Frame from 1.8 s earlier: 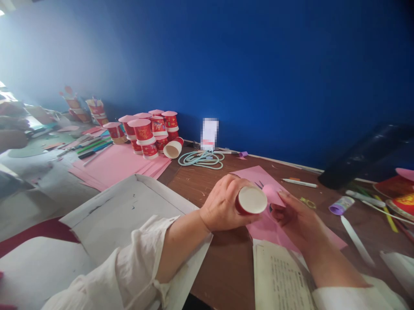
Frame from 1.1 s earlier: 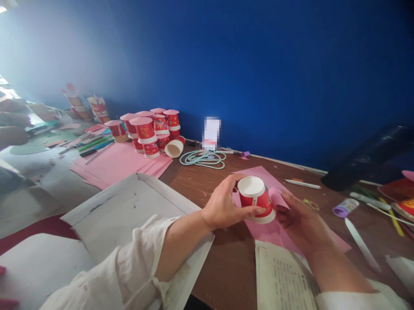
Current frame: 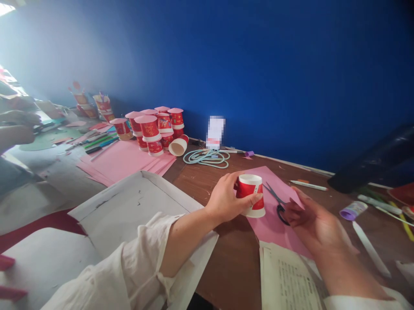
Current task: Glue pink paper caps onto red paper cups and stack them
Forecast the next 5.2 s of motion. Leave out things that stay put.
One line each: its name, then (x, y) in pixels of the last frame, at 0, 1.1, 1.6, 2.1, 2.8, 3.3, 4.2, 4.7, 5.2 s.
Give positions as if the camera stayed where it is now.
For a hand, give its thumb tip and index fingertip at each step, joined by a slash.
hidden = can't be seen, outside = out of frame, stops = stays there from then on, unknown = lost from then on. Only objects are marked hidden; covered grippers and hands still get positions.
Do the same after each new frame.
pink paper cap: (294, 198) (281, 205) stops
purple glue stick: (353, 210) (353, 210) (358, 209) (336, 182) (301, 192) (297, 190) (283, 194) (286, 195) (293, 195)
left hand: (261, 196)/(248, 175) (251, 198)/(243, 178) (252, 200)/(245, 178) (254, 201)/(246, 179) (257, 204)/(249, 180) (258, 204)/(249, 179) (259, 208)/(249, 184) (259, 208)/(249, 184) (266, 217)/(248, 180)
right hand: (298, 194)/(295, 189) (310, 194)/(312, 193) (335, 205)/(375, 212) (333, 189)/(334, 187) (308, 186)/(298, 184) (294, 189)/(288, 186) (267, 198)/(269, 189) (270, 198)/(271, 192) (277, 195)/(278, 192)

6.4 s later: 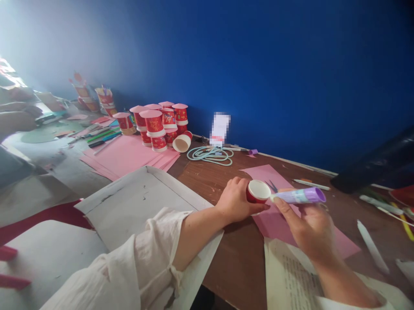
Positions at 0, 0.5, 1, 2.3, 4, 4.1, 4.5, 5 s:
purple glue stick: (300, 196) (291, 199) (314, 195) (306, 197) (292, 180) (311, 178) (320, 194) (290, 183)
right hand: (276, 198)/(277, 193) (269, 200)/(271, 192) (293, 191)/(292, 187) (280, 199)/(282, 191) (276, 185)/(276, 183) (290, 182)/(289, 179) (328, 191)/(317, 188) (274, 192)/(276, 181)

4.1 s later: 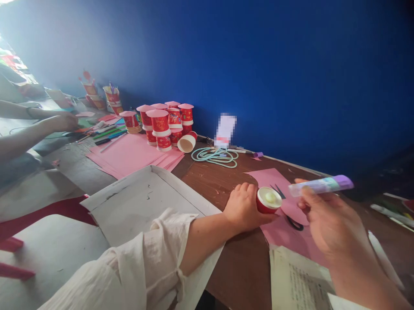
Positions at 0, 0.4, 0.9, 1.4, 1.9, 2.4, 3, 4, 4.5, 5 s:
purple glue stick: hidden (342, 204) (325, 196) (290, 192) (317, 193) (352, 204) (388, 212) (389, 221) stops
right hand: (299, 188)/(297, 185) (336, 199)/(325, 195) (282, 197)/(284, 186) (270, 198)/(273, 196) (305, 181)/(299, 187) (349, 200)/(340, 199) (368, 210)/(370, 205) (314, 202)/(321, 211) (305, 211)/(313, 227) unknown

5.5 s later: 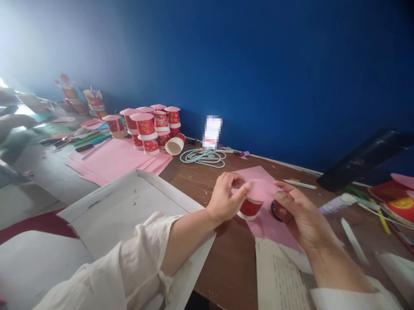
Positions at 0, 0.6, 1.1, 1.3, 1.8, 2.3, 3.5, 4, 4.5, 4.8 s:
left hand: (252, 184)/(245, 182) (248, 181)/(239, 193) (251, 185)/(240, 193) (251, 185)/(240, 194) (254, 189)/(242, 195) (255, 188)/(243, 197) (253, 189)/(241, 192) (248, 191)/(255, 182) stops

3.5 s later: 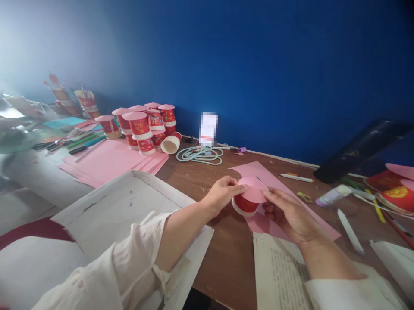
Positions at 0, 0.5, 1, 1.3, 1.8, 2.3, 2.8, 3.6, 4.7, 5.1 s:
left hand: (249, 185)/(238, 188) (244, 187)/(251, 177) (244, 187)/(252, 180) (245, 187)/(253, 180) (245, 188)/(252, 180) (246, 187)/(252, 180) (246, 181)/(248, 170) (245, 182)/(241, 168) (254, 193)/(242, 168) (246, 183)/(239, 167)
right hand: (262, 190)/(259, 190) (264, 188)/(264, 174) (265, 191)/(256, 179) (265, 191)/(256, 179) (265, 191)/(256, 180) (265, 191)/(256, 180) (281, 183)/(274, 172) (263, 182)/(263, 177) (257, 190)/(263, 176) (264, 189)/(264, 177)

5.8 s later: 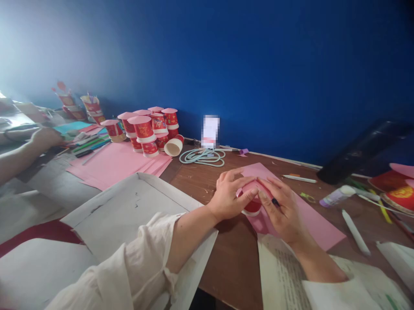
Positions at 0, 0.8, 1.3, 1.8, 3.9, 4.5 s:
red paper cup: (251, 204) (251, 204) (251, 204) (251, 204) (238, 179) (217, 160)
pink paper cap: (254, 189) (255, 189) (255, 190) (254, 189) (239, 168) (216, 148)
left hand: (257, 191)/(257, 178) (257, 190)/(256, 179) (261, 198)/(253, 175) (261, 198)/(252, 174) (250, 186)/(221, 154) (224, 163)/(199, 141)
right hand: (262, 194)/(261, 179) (262, 194)/(259, 180) (258, 202)/(264, 175) (257, 201)/(262, 177) (282, 188)/(272, 181) (250, 195)/(248, 197)

